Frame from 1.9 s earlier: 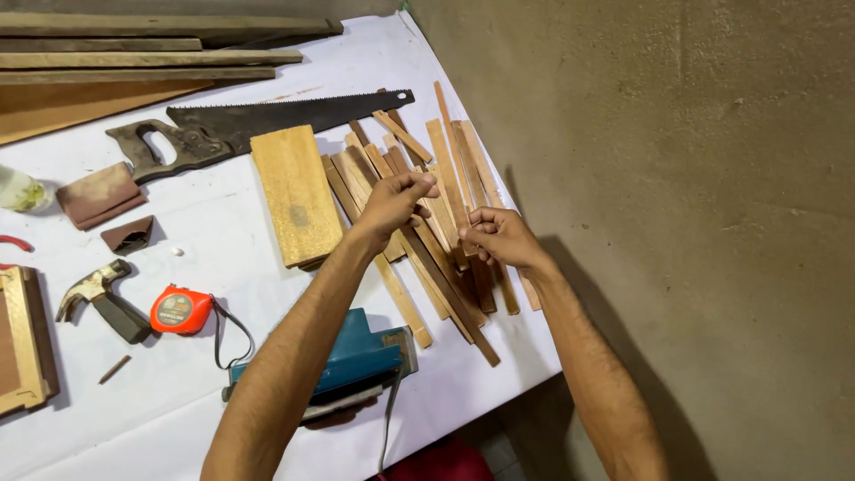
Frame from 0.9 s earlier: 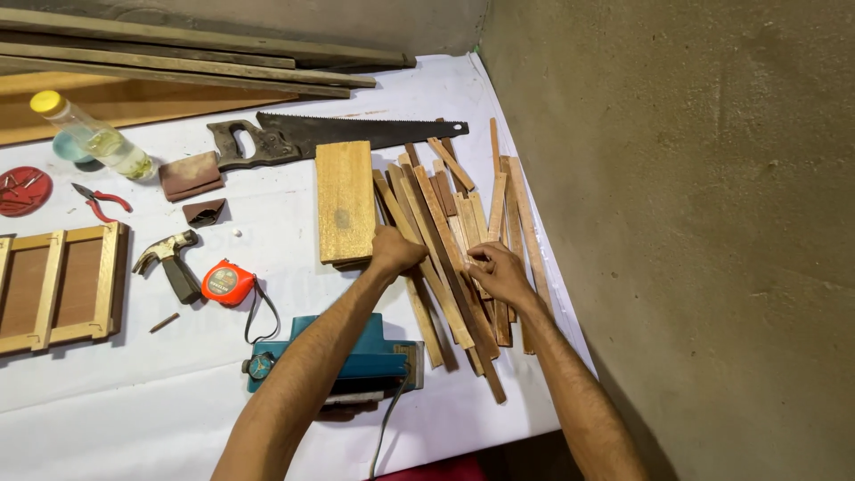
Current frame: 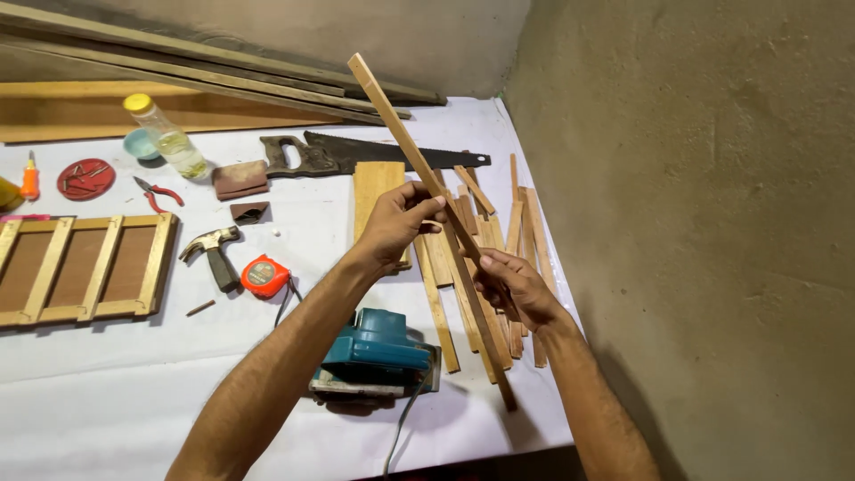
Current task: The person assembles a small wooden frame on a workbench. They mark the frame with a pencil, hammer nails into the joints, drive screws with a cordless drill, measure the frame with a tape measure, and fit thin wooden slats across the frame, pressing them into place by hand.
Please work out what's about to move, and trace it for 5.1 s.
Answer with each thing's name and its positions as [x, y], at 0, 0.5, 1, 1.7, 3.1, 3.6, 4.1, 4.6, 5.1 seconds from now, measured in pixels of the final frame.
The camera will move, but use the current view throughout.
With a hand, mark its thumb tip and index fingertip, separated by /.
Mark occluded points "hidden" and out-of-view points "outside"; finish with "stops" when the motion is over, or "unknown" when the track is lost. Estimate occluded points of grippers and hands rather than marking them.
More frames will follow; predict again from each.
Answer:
long flat wooden slat: [430, 180] [301, 177] [236, 176] [55, 203] outside outside outside outside outside
left hand: [440, 200]/[444, 198] [320, 189]/[329, 172] [244, 184]/[261, 170] [109, 211]/[124, 209] outside outside outside outside outside
right hand: [484, 258]/[462, 257] [391, 256]/[396, 234] [330, 251]/[340, 229] [226, 258]/[227, 268] outside [27, 375]/[39, 348] [61, 378]/[61, 368] outside outside

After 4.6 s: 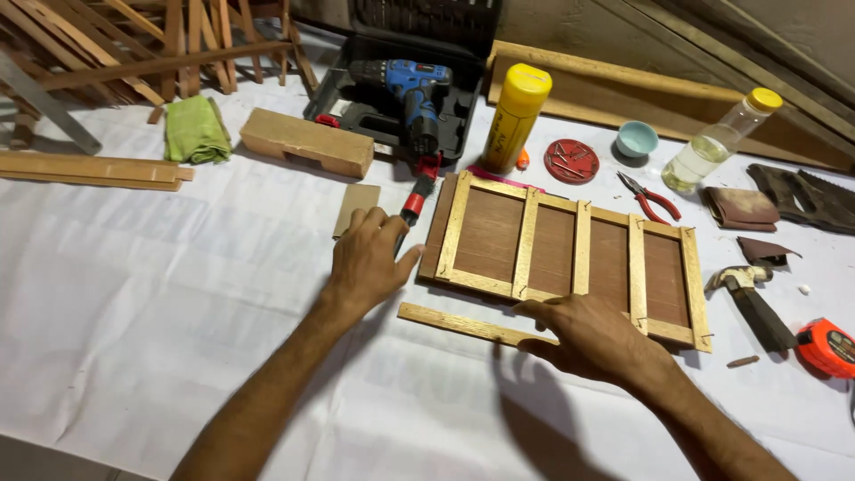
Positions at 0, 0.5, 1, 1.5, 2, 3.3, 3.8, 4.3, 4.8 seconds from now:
long flat wooden slat: [514, 339] [520, 332] [520, 332] [520, 332] [520, 332] [520, 332] [520, 332] [592, 354] [554, 271]
folded tan sandpaper: [357, 207] [350, 183] [474, 213] [619, 350] [528, 332] [750, 346] [789, 380] [794, 397] [794, 397]
left hand: [422, 252]/[403, 233] [355, 209]/[324, 190] [461, 214]/[461, 217] [598, 354]/[624, 347] [507, 339]/[524, 321] [716, 345]/[709, 335] [757, 382]/[750, 363] [636, 372]/[624, 357] [566, 286]/[564, 270]
right hand: [529, 346]/[521, 306] [416, 284]/[406, 241] [505, 240]/[527, 183] [663, 377]/[640, 343] [560, 361]/[534, 329] [777, 349]/[790, 315] [821, 383]/[854, 368] [686, 417]/[700, 390] [656, 330]/[676, 314]

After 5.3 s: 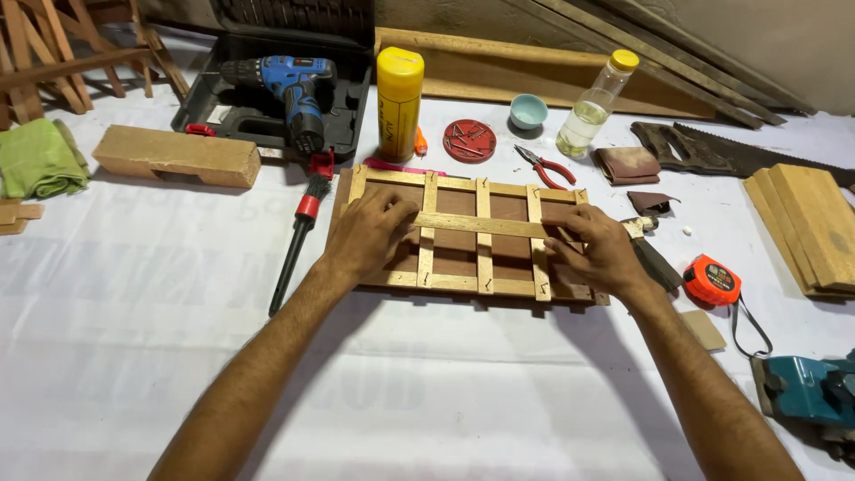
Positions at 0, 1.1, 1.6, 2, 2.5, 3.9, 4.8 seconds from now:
long flat wooden slat: [481, 224] [461, 226] [469, 231] [461, 229] [466, 231] [684, 248] [782, 249]
left hand: [410, 226]/[410, 214] [405, 230]/[403, 200] [341, 236]/[340, 207] [345, 236]/[347, 212] [345, 229]/[345, 215] [487, 219]/[487, 209] [556, 257]/[553, 236]
right hand: [546, 245]/[548, 228] [525, 247]/[522, 223] [442, 247]/[432, 224] [445, 246]/[428, 234] [441, 245]/[423, 232] [619, 238]/[604, 215] [693, 265]/[680, 247]

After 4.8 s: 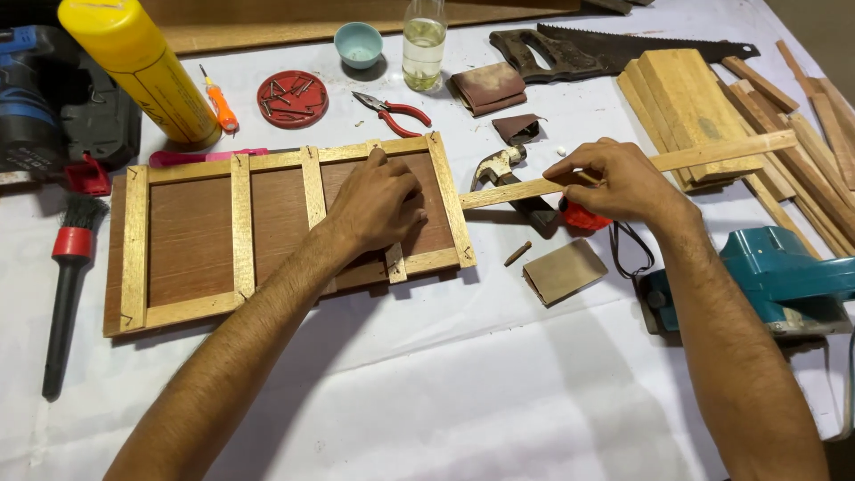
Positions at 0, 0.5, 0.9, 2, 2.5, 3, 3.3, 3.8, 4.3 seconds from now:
long flat wooden slat: [631, 168] [612, 173] [534, 187] [491, 204] [448, 198] [430, 203] [425, 203] [388, 208] [363, 214]
left hand: [419, 220]/[412, 195] [397, 219]/[363, 178] [395, 216]/[365, 193] [243, 248]/[193, 240] [249, 249]/[221, 268] [254, 247]/[224, 258] [253, 247]/[227, 263] [231, 256]/[198, 232] [152, 265]/[118, 249]
right hand: [564, 195]/[549, 177] [559, 196]/[544, 176] [492, 202]/[486, 177] [373, 217]/[373, 205] [352, 203]/[342, 183] [354, 222]/[357, 211] [364, 218]/[363, 195] [307, 198]/[306, 174] [281, 234]/[264, 216]

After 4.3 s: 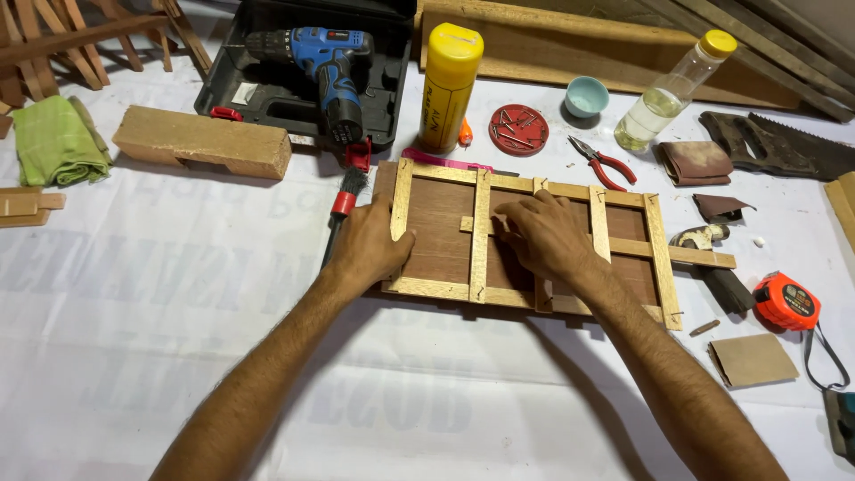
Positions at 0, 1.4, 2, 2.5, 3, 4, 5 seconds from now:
long flat wooden slat: [597, 243] [553, 241] [526, 236] [520, 234] [522, 236] [500, 220] [500, 220]
orange tape measure: [787, 302] [787, 302] [787, 302] [787, 302] [787, 302] [787, 302] [790, 283]
left hand: [409, 233]/[385, 211] [415, 245]/[385, 240] [412, 241]/[385, 249] [401, 241]/[377, 248] [441, 231]/[420, 208] [587, 236]/[588, 219] [675, 239]/[670, 222]
right hand: [511, 238]/[500, 219] [477, 233]/[477, 215] [434, 232]/[427, 216] [433, 227]/[425, 218] [510, 218]/[507, 202] [697, 256]/[693, 230] [761, 284]/[805, 267]

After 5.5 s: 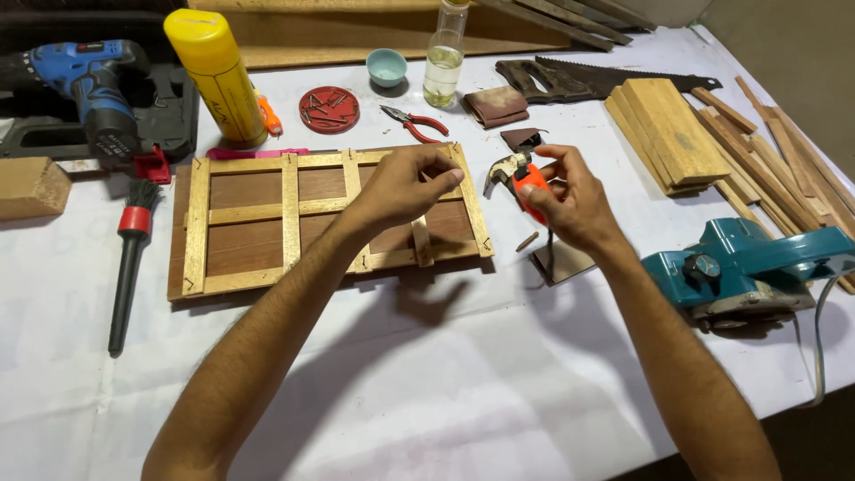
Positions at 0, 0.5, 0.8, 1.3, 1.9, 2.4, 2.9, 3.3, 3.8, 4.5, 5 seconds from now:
orange tape measure: [533, 191] [484, 260] [466, 290] [468, 284] [597, 180] [592, 204] [604, 204] stops
claw hammer with black handle: [513, 178] [513, 178] [513, 178] [513, 178] [513, 178] [513, 178] [518, 185] [537, 177] [540, 170] [462, 122] [451, 133]
small brown nail: [526, 240] [526, 240] [526, 240] [526, 240] [526, 240] [526, 240] [514, 213] [503, 189] [422, 173] stops
left hand: [460, 175]/[455, 177] [459, 189]/[452, 191] [454, 195]/[443, 191] [453, 191]/[436, 194] [521, 188]/[501, 187] [531, 224]/[515, 221] [528, 243]/[522, 225] [495, 199]/[486, 196] [428, 179]/[424, 171] [418, 185]/[422, 180] [416, 183]/[421, 174]
right hand: [525, 186]/[549, 154] [476, 246]/[474, 221] [462, 269]/[459, 281] [466, 265]/[458, 273] [576, 184]/[599, 167] [569, 209]/[602, 196] [531, 206]/[528, 179] [525, 188]/[541, 175] [540, 179]/[536, 182] [463, 141]/[462, 117] [450, 142]/[448, 120]

